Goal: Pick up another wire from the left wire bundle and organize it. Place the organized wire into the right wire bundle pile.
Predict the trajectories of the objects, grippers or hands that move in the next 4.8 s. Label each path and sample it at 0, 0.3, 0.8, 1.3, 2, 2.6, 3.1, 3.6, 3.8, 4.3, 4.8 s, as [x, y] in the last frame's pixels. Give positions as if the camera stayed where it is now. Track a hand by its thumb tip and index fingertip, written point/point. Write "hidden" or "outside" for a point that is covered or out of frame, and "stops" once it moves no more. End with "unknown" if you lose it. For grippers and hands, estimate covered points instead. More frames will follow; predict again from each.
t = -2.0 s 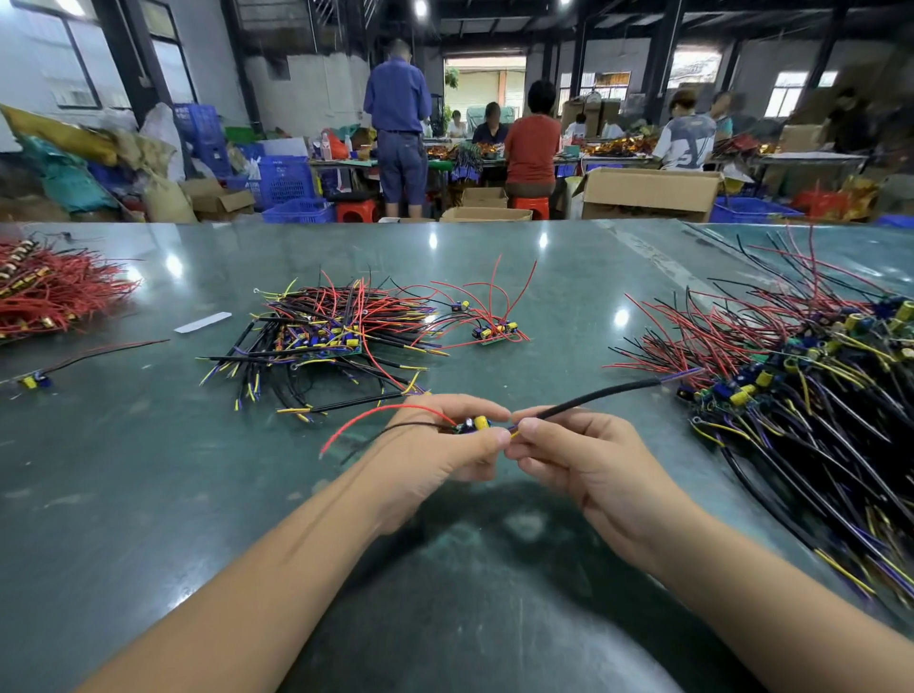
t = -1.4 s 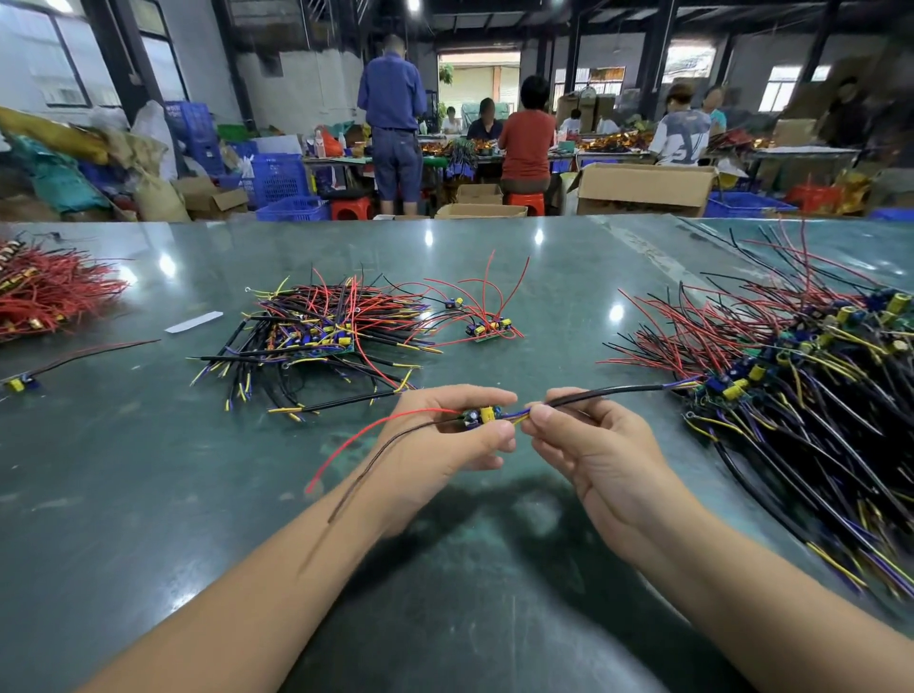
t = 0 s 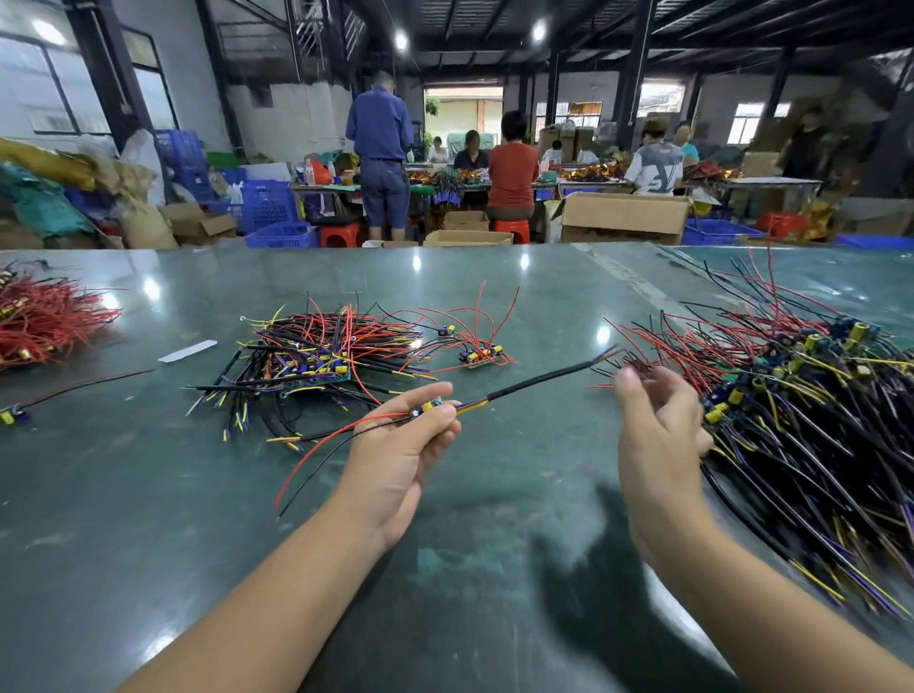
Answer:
small circuit board with wires: [430, 409] [469, 423] [449, 428] [662, 279] hidden hidden hidden hidden hidden hidden hidden
small circuit board with wires: hidden hidden hidden [414, 428] [425, 426] [564, 426] [527, 433] [507, 428] [487, 417] [484, 417] [488, 409]
left hand: [455, 412]/[455, 389] [467, 401]/[489, 403] [337, 367]/[389, 368] [300, 383]/[348, 369] [404, 423]/[413, 412] [428, 374]/[469, 396] [521, 440]/[535, 449] [481, 422]/[499, 418] [461, 413]/[478, 410] [447, 404]/[456, 406] [380, 382]/[381, 385]
right hand: [624, 375]/[630, 369] [534, 434]/[512, 426] [526, 437]/[514, 444] [728, 342]/[714, 331] [537, 459]/[513, 439] [560, 418]/[567, 420] [534, 441]/[529, 439] [537, 420]/[540, 422] [550, 419]/[542, 409] [544, 426]/[534, 411] [556, 416]/[548, 409]

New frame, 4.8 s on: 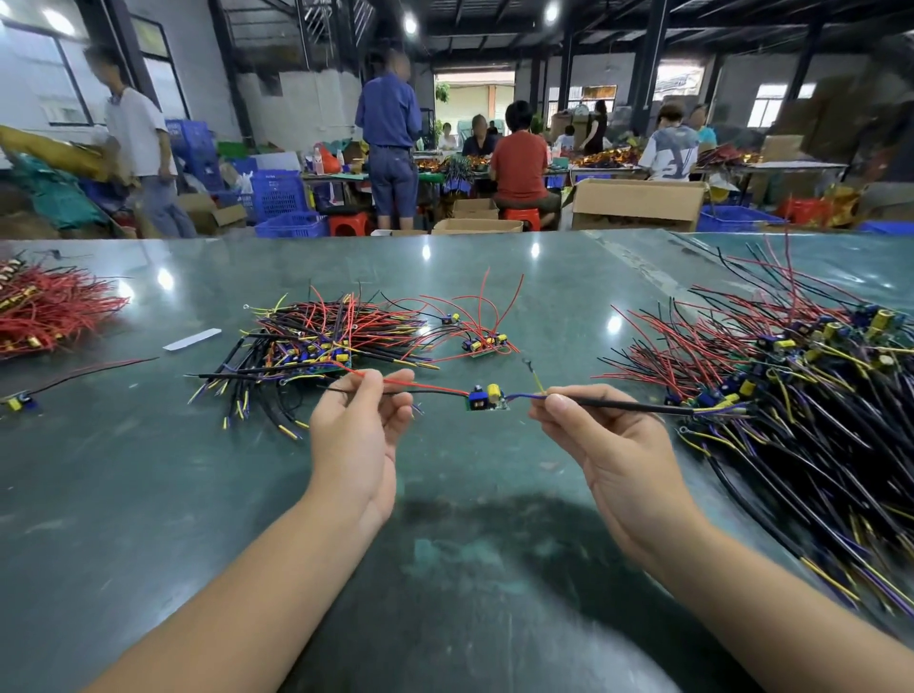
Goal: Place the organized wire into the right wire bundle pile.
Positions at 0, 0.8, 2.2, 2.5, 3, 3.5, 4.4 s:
small circuit board with wires: [486, 397] [497, 410] [485, 420] [486, 421] [486, 428] [489, 426] [469, 423]
left hand: [376, 369]/[377, 372] [502, 416]/[505, 401] [493, 421]/[504, 411] [493, 421]/[504, 408] [491, 430]/[503, 416] [495, 432]/[519, 406] [486, 426]/[495, 411]
right hand: [555, 405]/[547, 398] [545, 404]/[545, 396] [534, 415]/[545, 434] [537, 420]/[555, 440] [539, 428]/[547, 433] [553, 420]/[554, 426] [527, 424]/[547, 431]

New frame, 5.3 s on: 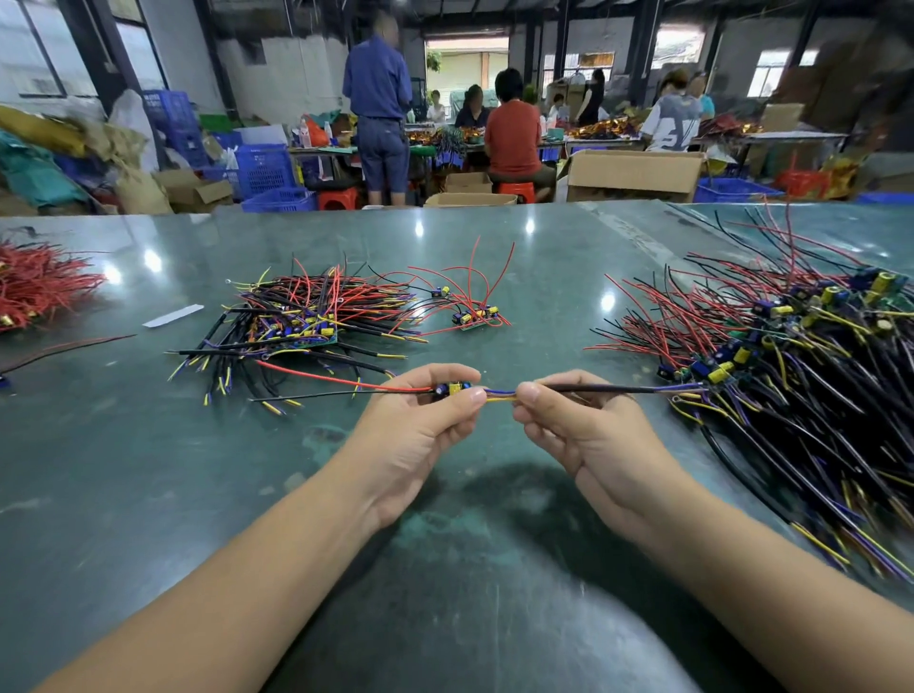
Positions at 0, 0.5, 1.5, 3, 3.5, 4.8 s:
small circuit board with wires: [454, 391] [427, 381] [445, 395] [744, 252] [781, 307] hidden
left hand: [484, 398]/[482, 378] [453, 386]/[450, 369] [472, 400]/[473, 387] [279, 331]/[339, 358] [284, 329]/[343, 358] [396, 379]/[403, 382]
right hand: [528, 391]/[534, 390] [617, 342]/[597, 341] [513, 399]/[518, 409] [794, 299]/[784, 306] [782, 352]/[797, 376] [550, 420]/[536, 423]

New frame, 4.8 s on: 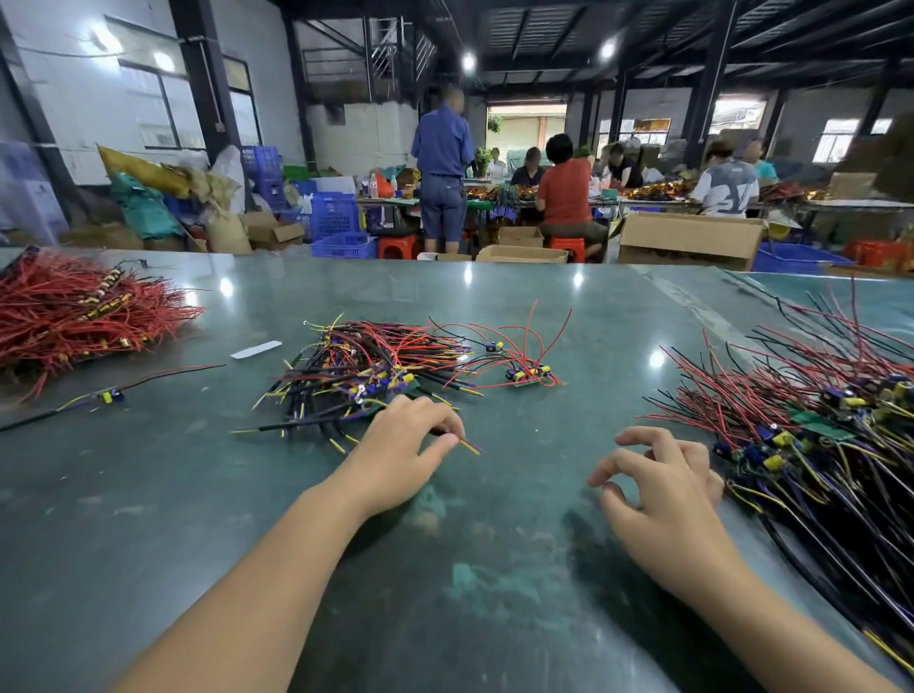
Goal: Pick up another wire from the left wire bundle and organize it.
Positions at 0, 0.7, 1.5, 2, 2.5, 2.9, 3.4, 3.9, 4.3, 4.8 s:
panel of wired circuit boards: [378, 386] [389, 422] [546, 492] [585, 420] [568, 433] [562, 460] [567, 466] [383, 359] [340, 407] [340, 407]
small circuit board with wires: hidden hidden hidden hidden hidden hidden hidden [644, 430] [605, 472] [597, 491]
left hand: [456, 433]/[461, 437] [396, 446]/[366, 398] [548, 488]/[544, 461] [527, 433]/[510, 455] [506, 438]/[526, 442] [513, 469]/[536, 445] [543, 480]/[550, 463] [372, 354]/[393, 379] [449, 407]/[460, 422] [568, 473]/[573, 462]
right hand: [603, 490]/[589, 492] [599, 490]/[584, 494] [560, 486]/[536, 484] [624, 439]/[614, 412] [606, 457]/[596, 418] [588, 466]/[589, 454] [593, 467]/[575, 464] [655, 426]/[647, 420] [616, 463]/[582, 453] [589, 467]/[565, 467]

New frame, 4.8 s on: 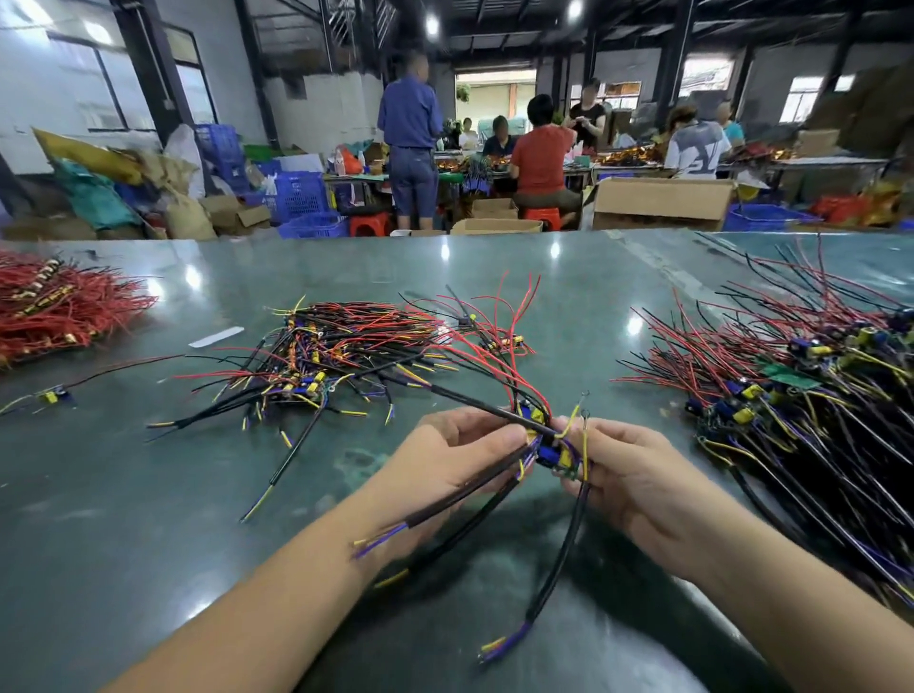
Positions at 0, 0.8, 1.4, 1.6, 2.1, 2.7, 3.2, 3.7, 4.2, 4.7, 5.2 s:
pair of wired circuit boards: [530, 421] [514, 451] [512, 447] [513, 440] [517, 451] [495, 435] [377, 381] [386, 388] stops
small circuit board with wires: hidden hidden hidden hidden hidden [553, 479] [560, 436] [537, 436] [517, 452] [519, 477] [406, 389]
small circuit board with wires: [566, 454] [558, 467] [558, 461] [553, 452] [569, 461] [567, 453] [576, 413] [552, 413] [539, 442] [543, 465] [578, 423]
left hand: [536, 439]/[541, 427] [538, 465]/[549, 465] [536, 466]/[537, 451] [528, 451]/[545, 451] [519, 464]/[534, 455] [502, 427]/[513, 429] [392, 372]/[379, 356] [531, 445]/[537, 420] [518, 453]/[523, 447] [527, 480]/[537, 464] [400, 386]/[410, 392]
right hand: [557, 431]/[534, 433] [533, 456]/[536, 473] [546, 452]/[538, 460] [538, 451]/[532, 457] [553, 460]/[541, 464] [560, 447]/[540, 455] [569, 420]/[559, 412] [549, 432]/[534, 414] [531, 448]/[531, 429] [538, 470]/[525, 463] [576, 412]/[565, 405]

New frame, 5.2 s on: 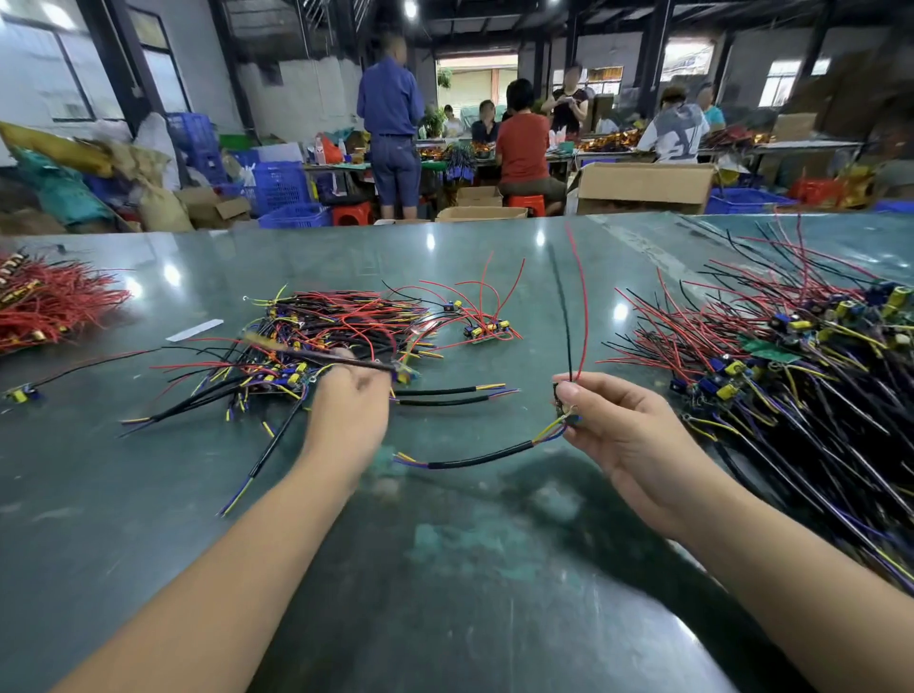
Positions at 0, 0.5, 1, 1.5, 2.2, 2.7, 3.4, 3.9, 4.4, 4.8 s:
small circuit board with wires: [391, 373] [352, 412] stops
small circuit board with wires: [566, 403] [571, 403] [525, 462] [507, 477] [504, 437] [478, 410] [466, 413] [478, 413] [486, 422] [485, 419]
left hand: [386, 373]/[396, 379] [279, 349]/[140, 331] [519, 410]/[496, 481] [439, 361]/[443, 429] [491, 408]/[518, 419] [464, 385]/[487, 395] [454, 391]/[475, 407] [466, 382]/[487, 398] [492, 429]/[506, 415] [493, 416]/[501, 403]
right hand: [564, 392]/[553, 385] [556, 387]/[547, 384] [495, 457]/[500, 453] [505, 480]/[495, 475] [515, 420]/[514, 418] [515, 443]/[512, 466] [522, 422]/[527, 424] [526, 423]/[532, 455] [528, 428]/[523, 450] [526, 415]/[527, 442]

